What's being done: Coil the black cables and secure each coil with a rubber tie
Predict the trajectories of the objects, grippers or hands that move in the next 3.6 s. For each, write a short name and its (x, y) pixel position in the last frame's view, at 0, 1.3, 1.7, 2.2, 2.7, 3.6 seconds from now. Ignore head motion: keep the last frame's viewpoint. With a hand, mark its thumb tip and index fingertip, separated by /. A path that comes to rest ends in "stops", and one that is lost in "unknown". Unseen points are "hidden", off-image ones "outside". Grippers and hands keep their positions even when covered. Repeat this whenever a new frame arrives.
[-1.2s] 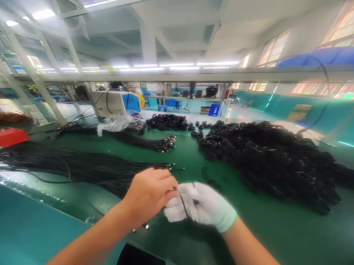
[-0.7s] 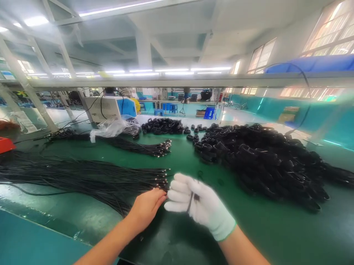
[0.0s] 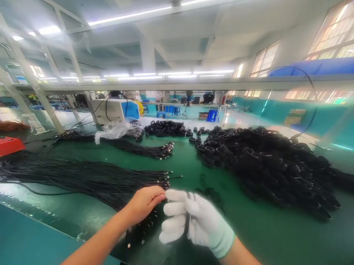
black cable: (188, 219) (186, 204) (168, 255) (189, 199) (182, 205) (171, 241)
left hand: (165, 196)/(167, 203) (173, 222)/(172, 231) (162, 228)/(160, 224) (165, 196)/(164, 206) (172, 213)/(171, 219) (167, 213)/(161, 215)
right hand: (191, 205)/(171, 197) (185, 189)/(178, 185) (164, 238)/(147, 244) (191, 182)/(184, 175) (178, 192)/(173, 185) (168, 224)/(159, 229)

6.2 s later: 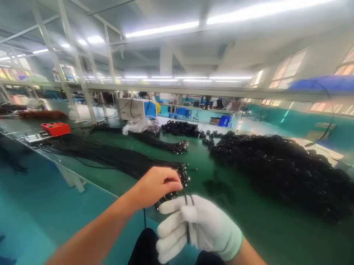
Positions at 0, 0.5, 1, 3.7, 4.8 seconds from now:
black cable: (187, 217) (191, 218) (196, 203) (186, 228) (150, 231)
left hand: (182, 185)/(179, 192) (175, 215)/(174, 225) (173, 224)/(175, 234) (183, 209)/(180, 209) (140, 227)/(145, 220)
right hand: (184, 211)/(163, 210) (189, 202)/(173, 200) (197, 186)/(189, 186) (179, 218)/(170, 216) (131, 250)/(121, 257)

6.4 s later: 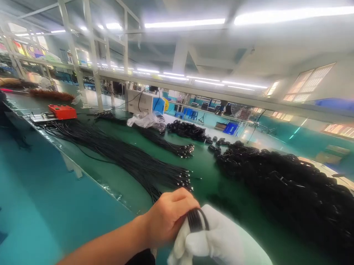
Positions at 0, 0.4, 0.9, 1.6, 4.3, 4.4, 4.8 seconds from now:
black cable: (196, 222) (192, 214) (203, 204) (208, 206) (212, 196) (210, 200) (226, 202)
left hand: (192, 214)/(202, 215) (189, 200)/(202, 204) (195, 195)/(206, 196) (200, 195)/(201, 194) (216, 217)/(217, 195) (213, 218)/(211, 198) (207, 203)/(206, 210)
right hand: (189, 236)/(176, 253) (228, 194)/(204, 195) (196, 218)/(188, 203) (202, 204)/(198, 205) (206, 208)/(205, 182) (206, 209)/(207, 180) (223, 214)/(213, 193)

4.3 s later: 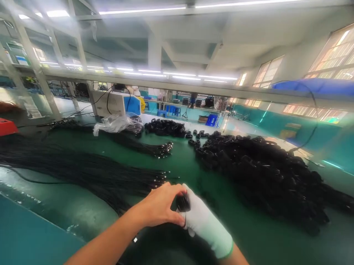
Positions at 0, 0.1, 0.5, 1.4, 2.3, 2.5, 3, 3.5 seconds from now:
black cable: (183, 202) (182, 207) (193, 209) (183, 203) (177, 197) (175, 203) stops
left hand: (185, 227)/(189, 199) (183, 229)/(183, 203) (176, 212)/(175, 221) (177, 192)/(187, 190) (177, 201)/(176, 202) (177, 204)/(175, 206) (167, 199)/(179, 195) (171, 190)/(177, 188)
right hand: (176, 218)/(178, 185) (175, 220)/(181, 182) (187, 227)/(180, 200) (189, 192)/(175, 202) (176, 206)/(173, 192) (175, 209)/(170, 199) (171, 219)/(168, 201) (181, 201)/(172, 196)

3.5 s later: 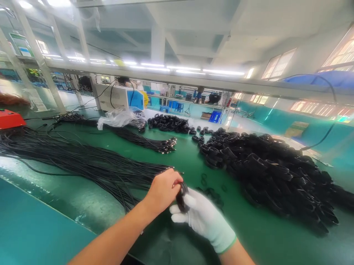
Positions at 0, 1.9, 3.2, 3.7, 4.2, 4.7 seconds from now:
black cable: hidden (171, 174) (202, 213) (193, 213) (191, 224) (197, 203)
left hand: (176, 185)/(182, 183) (143, 154)/(152, 154) (177, 243)/(175, 244) (182, 182)/(181, 188) (188, 208)/(181, 204) (168, 214)/(167, 221)
right hand: (188, 197)/(177, 191) (194, 168)/(173, 179) (208, 177)/(201, 176) (196, 204)/(179, 202) (193, 215)/(173, 214) (200, 186)/(197, 189)

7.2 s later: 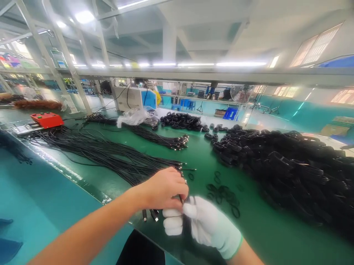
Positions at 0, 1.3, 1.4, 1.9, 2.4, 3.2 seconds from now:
black cable: (186, 221) (192, 222) (196, 227) (199, 225) (189, 221) (193, 205)
left hand: (185, 206)/(182, 202) (183, 215)/(190, 215) (183, 216)/(193, 215) (192, 215)/(205, 214) (182, 205)/(196, 208) (186, 194)/(191, 187)
right hand: (184, 209)/(175, 204) (190, 244)/(180, 261) (193, 248)/(183, 260) (195, 244)/(184, 261) (205, 220)/(190, 191) (189, 207)/(179, 199)

